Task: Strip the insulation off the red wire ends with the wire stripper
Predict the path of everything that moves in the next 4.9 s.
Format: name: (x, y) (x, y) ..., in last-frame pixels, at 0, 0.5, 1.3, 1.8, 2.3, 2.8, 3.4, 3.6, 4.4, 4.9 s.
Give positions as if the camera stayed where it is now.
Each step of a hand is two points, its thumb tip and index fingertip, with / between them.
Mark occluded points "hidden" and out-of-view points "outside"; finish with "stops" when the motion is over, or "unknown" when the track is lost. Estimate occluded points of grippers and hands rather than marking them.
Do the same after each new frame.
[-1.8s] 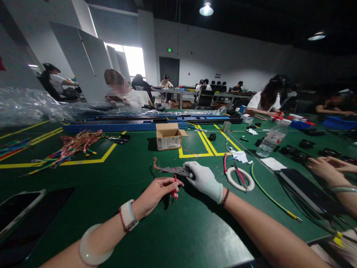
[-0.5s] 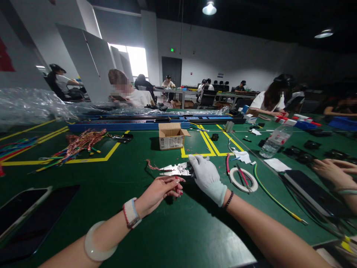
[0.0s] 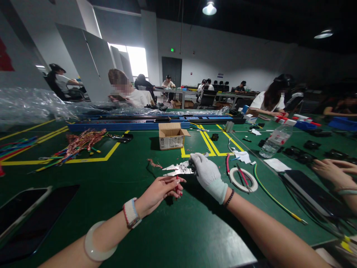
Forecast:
red wire with exposed copper strands: (177, 177) (177, 177) (178, 176) (171, 166) (146, 152) (132, 150) (117, 149) (113, 146) (141, 151) (139, 152)
metal wire stripper: (186, 168) (186, 168) (187, 168) (194, 152) (190, 156) (185, 160) (172, 158) (139, 170) (191, 163) (195, 149)
left hand: (183, 181)/(185, 181) (183, 182)/(185, 182) (182, 181)/(185, 183) (182, 177)/(184, 177) (154, 160)/(157, 158) (141, 157)/(144, 154) (124, 152)/(126, 147) (117, 150)/(118, 147) (147, 161)/(149, 157) (147, 161)/(150, 157)
right hand: (197, 165)/(191, 156) (199, 166)/(192, 155) (198, 164)/(193, 159) (202, 151)/(198, 149) unknown

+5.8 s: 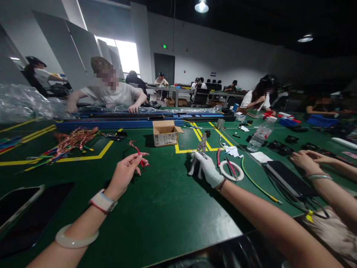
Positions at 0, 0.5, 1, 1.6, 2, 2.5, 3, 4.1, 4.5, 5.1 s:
red wire with exposed copper strands: (137, 150) (139, 150) (140, 150) (142, 152) (141, 152) (140, 151) (137, 150) (139, 151) (144, 151) (155, 153)
metal wire stripper: (201, 150) hidden hidden (203, 146) (204, 144) (204, 147) (210, 146) (211, 142) (206, 146) (198, 153)
left hand: (145, 157)/(148, 155) (145, 158)/(148, 156) (147, 159)/(149, 157) (147, 159)/(151, 157) (147, 159)/(150, 158) (146, 159)/(149, 157) (144, 158)/(147, 156) (147, 159)/(147, 159) (151, 161)/(152, 161) (158, 164)/(160, 163)

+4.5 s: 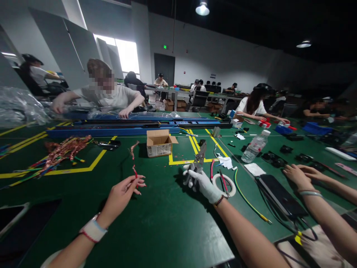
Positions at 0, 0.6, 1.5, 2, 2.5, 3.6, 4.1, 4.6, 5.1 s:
red wire with exposed copper strands: (134, 169) (145, 170) (160, 165) (162, 171) (166, 176) (165, 175) (161, 179) (163, 179) (160, 175)
metal wire stripper: (199, 162) (190, 170) (183, 172) (184, 173) (183, 176) (176, 181) (175, 183) (176, 185) (173, 181)
left hand: (140, 181)/(142, 178) (147, 183)/(151, 180) (164, 179)/(164, 177) (160, 185)/(161, 181) (164, 190)/(165, 187) (162, 185)/(164, 189) (163, 186)/(164, 189) (159, 189)/(162, 188) (156, 184)/(158, 178)
right hand: (190, 172)/(185, 168) (183, 178)/(181, 170) (187, 179)/(183, 167) (193, 177)/(189, 166) (189, 180)/(184, 170) (185, 183)/(182, 178) (180, 190)/(185, 192) (180, 196)/(186, 199) (178, 192)/(182, 193)

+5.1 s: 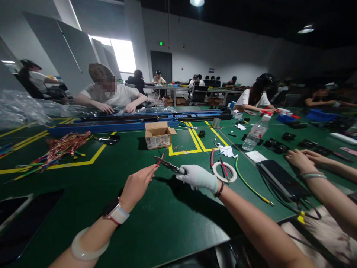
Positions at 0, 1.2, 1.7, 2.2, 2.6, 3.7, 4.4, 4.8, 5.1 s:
red wire with exposed copper strands: (160, 162) (159, 160) (166, 165) (163, 168) (163, 170) (167, 165) (166, 164) (168, 164) (168, 165)
metal wire stripper: (173, 167) (189, 154) (184, 156) (181, 160) (180, 165) (205, 148) (189, 157) (194, 151) (195, 152)
left hand: (156, 170)/(159, 166) (156, 170)/(160, 170) (158, 172)/(162, 170) (158, 173)/(163, 172) (159, 173)/(163, 174) (159, 171)/(162, 173) (157, 170)/(162, 171) (160, 169)/(165, 175) (160, 170)/(165, 174)
right hand: (178, 178)/(183, 179) (191, 161)/(189, 157) (191, 160)/(184, 146) (190, 164)/(185, 149) (190, 167)/(182, 151) (201, 150)/(195, 142) (184, 167)/(180, 162) (187, 160)/(182, 160) (189, 159)/(183, 159)

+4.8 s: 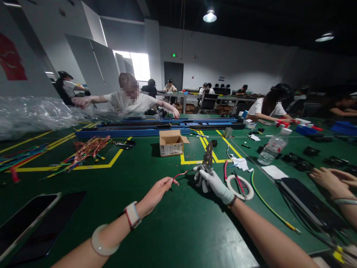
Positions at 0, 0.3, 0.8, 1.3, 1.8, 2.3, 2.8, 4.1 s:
red wire with exposed copper strands: (182, 174) (182, 175) (180, 175) (180, 172) (181, 174) (178, 165) (185, 171) (181, 181)
metal wire stripper: (208, 162) (208, 164) (210, 165) (211, 165) (209, 165) (204, 166) (206, 165) (192, 177)
left hand: (174, 179)/(178, 185) (174, 180)/(179, 185) (172, 180)/(178, 185) (171, 180)/(178, 183) (173, 180)/(179, 184) (172, 173)/(177, 176) (177, 180)/(181, 185) (174, 186)/(180, 184)
right hand: (201, 172)/(195, 171) (203, 170)/(196, 170) (205, 172)/(198, 170) (204, 172)/(198, 170) (204, 172)/(197, 170) (199, 177)/(192, 172) (203, 172)/(199, 164) (203, 180)/(195, 160)

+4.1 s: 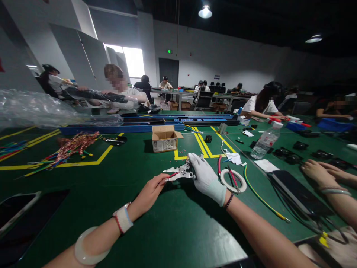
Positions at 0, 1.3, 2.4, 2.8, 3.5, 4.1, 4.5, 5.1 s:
red wire with exposed copper strands: (174, 175) (175, 176) (173, 181) (173, 180) (175, 180) (167, 166) (169, 168) (165, 172)
metal wire stripper: (186, 171) (189, 174) (189, 175) (189, 172) (187, 173) (182, 176) stops
left hand: (167, 180)/(173, 179) (169, 185)/(175, 181) (171, 184)/(176, 187) (172, 182)/(177, 186) (175, 187)/(179, 190) (179, 189)/(180, 189) (179, 189)/(179, 191) (180, 190)/(180, 193)
right hand: (197, 174)/(189, 154) (199, 175)/(193, 165) (200, 173)/(197, 167) (202, 170)/(195, 159) (202, 175)/(191, 155) (197, 181)/(188, 157) (195, 177)/(186, 160) (195, 175)/(186, 165)

